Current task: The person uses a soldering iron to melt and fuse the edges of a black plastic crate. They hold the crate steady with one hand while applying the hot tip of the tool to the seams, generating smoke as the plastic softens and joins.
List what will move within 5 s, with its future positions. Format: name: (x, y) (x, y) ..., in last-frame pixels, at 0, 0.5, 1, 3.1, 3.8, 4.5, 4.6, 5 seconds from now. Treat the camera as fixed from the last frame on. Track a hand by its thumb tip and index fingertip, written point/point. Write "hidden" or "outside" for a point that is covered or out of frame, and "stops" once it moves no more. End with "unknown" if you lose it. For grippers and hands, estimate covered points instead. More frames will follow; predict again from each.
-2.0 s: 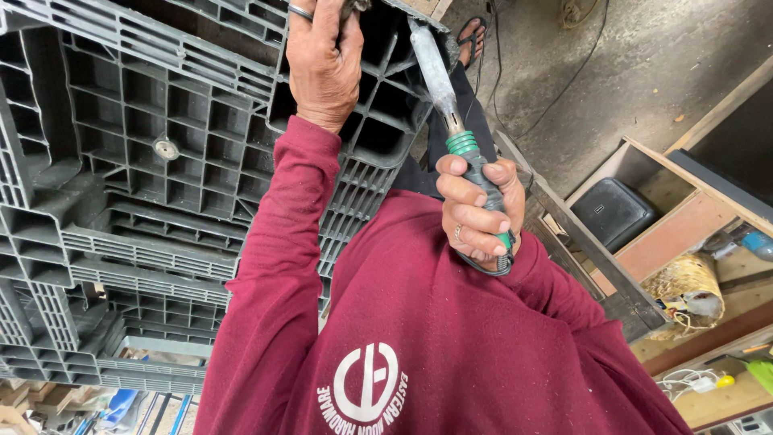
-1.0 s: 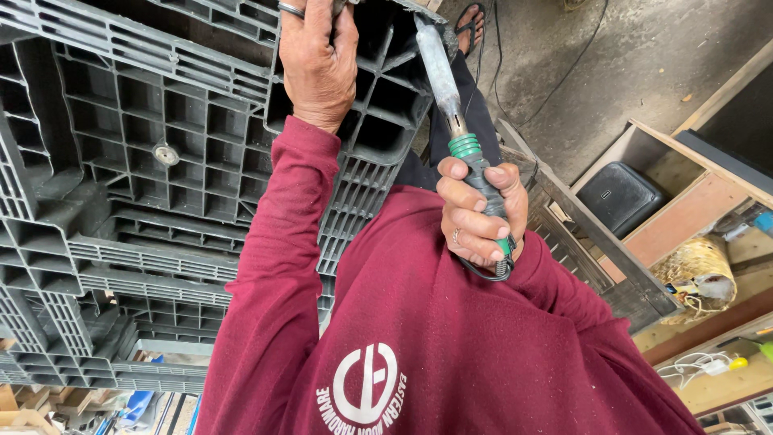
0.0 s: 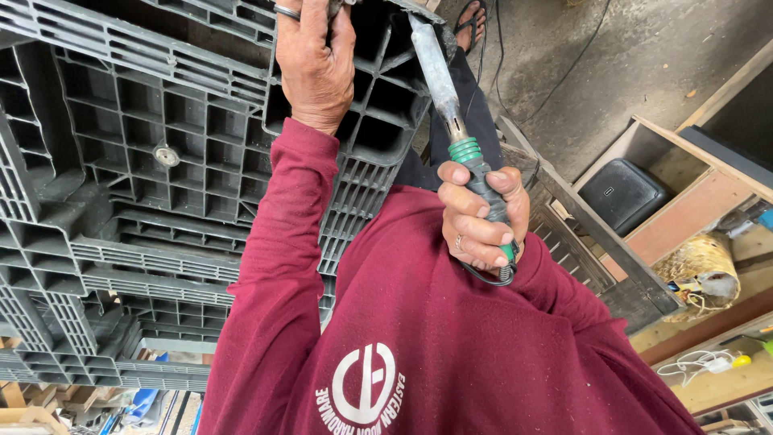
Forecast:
soldering iron with green handle: (463, 145) (462, 138) (462, 143) (468, 118) (462, 119) stops
left hand: (340, 8)/outside (343, 7)/outside (343, 4)/outside outside (376, 76)/(372, 44) (372, 69)/(369, 34) stops
right hand: (499, 179)/(468, 182) (500, 168)/(468, 174) (497, 171)/(463, 179) (508, 146)/(479, 159) (502, 145)/(474, 157) (497, 144)/(467, 155) (499, 147)/(468, 157) (495, 153)/(467, 162)

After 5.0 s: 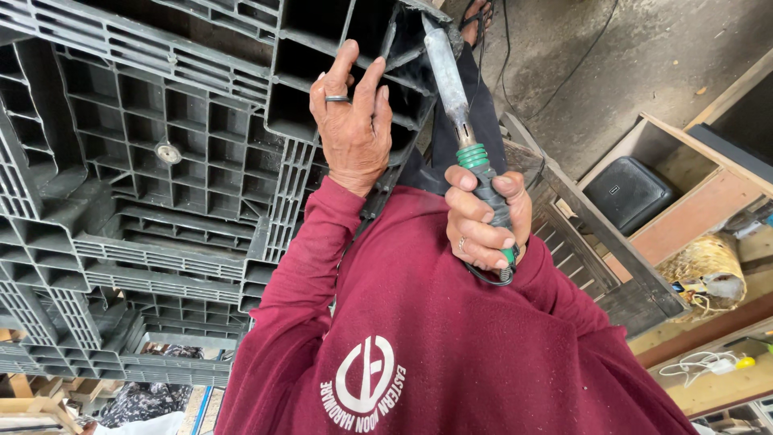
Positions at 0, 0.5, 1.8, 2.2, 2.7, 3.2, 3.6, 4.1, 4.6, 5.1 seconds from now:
soldering iron with green handle: (471, 150) (462, 152) (458, 150) (457, 150) (459, 150) (455, 144) (452, 141) (451, 143) (449, 136) (452, 136)
right hand: (503, 181)/(476, 189) (497, 184)/(465, 190) (489, 184)/(458, 189) (489, 183)/(455, 187) (493, 181)/(458, 189) (490, 170)/(456, 180) (490, 165)/(456, 175) (486, 171)/(454, 181) (487, 160)/(456, 170) (493, 163)/(463, 174)

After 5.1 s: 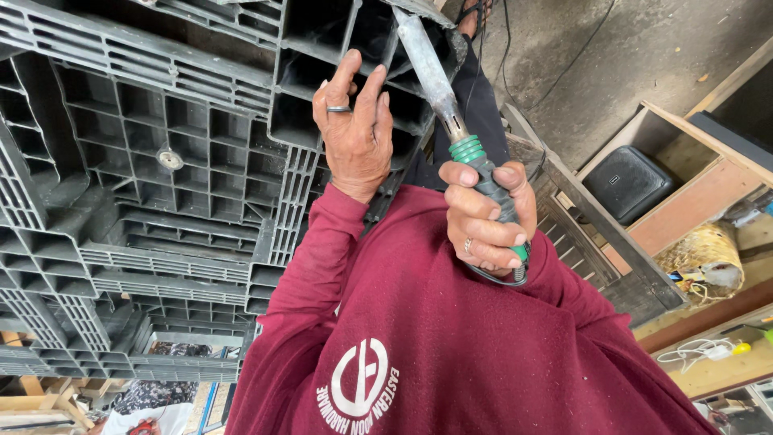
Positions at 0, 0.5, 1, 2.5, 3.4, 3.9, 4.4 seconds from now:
soldering iron with green handle: (465, 145) (472, 146) (476, 149) (468, 155) (475, 141) (473, 156) (518, 172)
left hand: (384, 100)/(382, 69) (383, 97)/(381, 66) (384, 96)/(381, 64) (384, 92)/(382, 59) (379, 87)/(378, 56) stops
right hand: (506, 172)/(477, 183) (510, 171)/(484, 181) (512, 177)/(484, 185) (499, 184)/(462, 191) (517, 169)/(483, 176) (509, 190)/(470, 197) (536, 234)/(506, 225)

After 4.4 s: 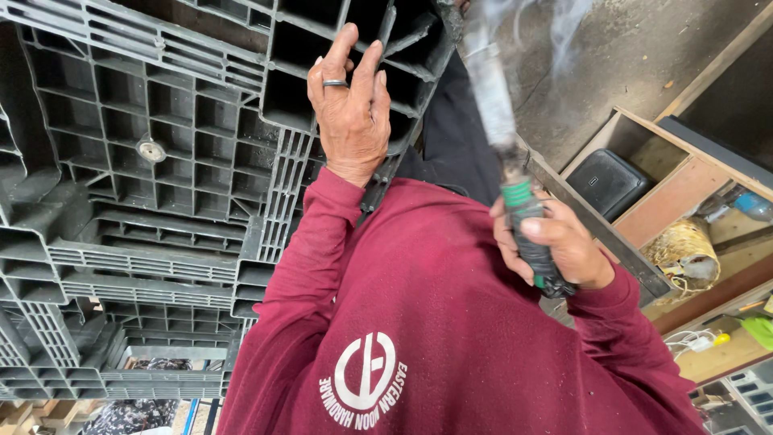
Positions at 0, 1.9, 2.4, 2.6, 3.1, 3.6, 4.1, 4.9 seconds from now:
soldering iron with green handle: (511, 163) (544, 45) (552, 10) (541, 6) (549, 2) (543, 3) outside (503, 31)
dark grey plastic piece: hidden hidden hidden outside (350, 5) (394, 15) (400, 8) (377, 17)
right hand: (529, 223)/(499, 215) (529, 127)/(530, 97) (543, 95)/(537, 65) (540, 95)/(534, 63) (551, 87)/(545, 58) (545, 83)/(539, 49) (548, 81)/(541, 48) (499, 105)/(495, 74)

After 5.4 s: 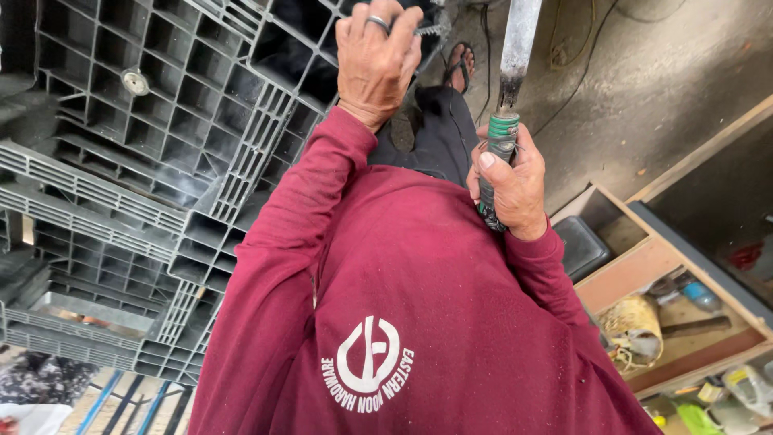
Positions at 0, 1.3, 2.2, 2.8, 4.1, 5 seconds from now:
soldering iron with green handle: (507, 99) (510, 105) (501, 116) (476, 134) stops
dark grey plastic piece: (424, 28) (421, 18) (425, 12) (418, 6) (407, 22) (411, 21)
left hand: (415, 38)/(416, 10) (418, 24)/outside (409, 21)/outside (407, 12)/outside (402, 28)/(399, 16) (401, 31)/(401, 18)
right hand: (484, 157)/(485, 132) (486, 158)/(484, 131) (491, 168)/(496, 146) (484, 176)/(485, 157) (488, 172)/(490, 153) (490, 171)/(494, 153)

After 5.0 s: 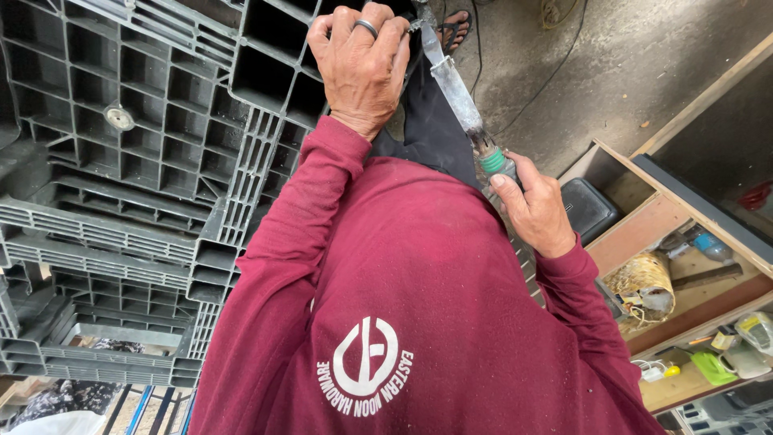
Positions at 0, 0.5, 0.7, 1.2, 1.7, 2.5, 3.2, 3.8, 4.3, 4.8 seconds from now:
soldering iron with green handle: (477, 134) (476, 136) (475, 135) (478, 143) (474, 144) (473, 143) (474, 143) (503, 148) (482, 153) (520, 147)
right hand: (496, 176)/(500, 154) (494, 177)/(497, 154) (495, 178)/(497, 156) (496, 185)/(502, 164) (491, 185)/(497, 163) (490, 184)/(497, 163) (490, 184)/(499, 162) (514, 194)/(504, 178) (495, 204)/(504, 175) (486, 195)/(502, 178)

